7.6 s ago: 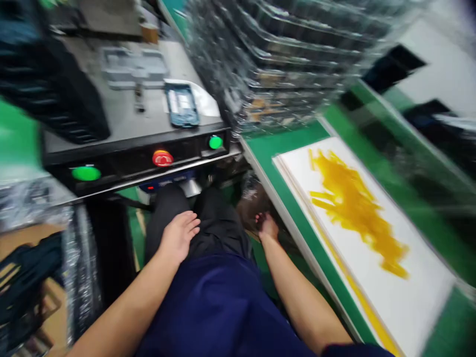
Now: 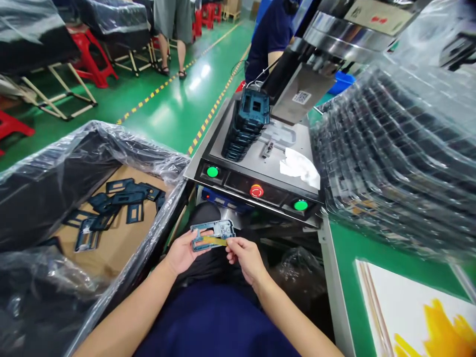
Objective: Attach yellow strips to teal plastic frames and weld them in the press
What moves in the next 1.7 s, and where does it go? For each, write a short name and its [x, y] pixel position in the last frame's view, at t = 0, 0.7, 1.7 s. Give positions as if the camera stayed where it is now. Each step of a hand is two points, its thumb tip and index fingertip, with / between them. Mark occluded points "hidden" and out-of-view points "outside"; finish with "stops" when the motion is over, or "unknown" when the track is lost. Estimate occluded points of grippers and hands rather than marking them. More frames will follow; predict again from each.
left hand: [199, 230]/[206, 229] [199, 231]/[205, 230] [206, 240]/[204, 230]
right hand: [227, 239]/[225, 243] [221, 244]/[218, 243] [232, 235]/[229, 228]

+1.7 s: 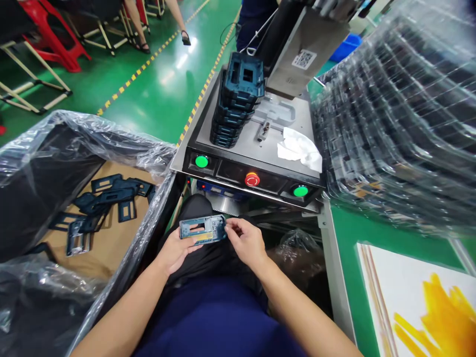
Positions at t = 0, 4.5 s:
teal plastic frame: [203, 229] [292, 101]
left hand: [199, 236]/[197, 224] [226, 221]/[220, 198]
right hand: [227, 228]/[224, 221] [280, 208]/[276, 214]

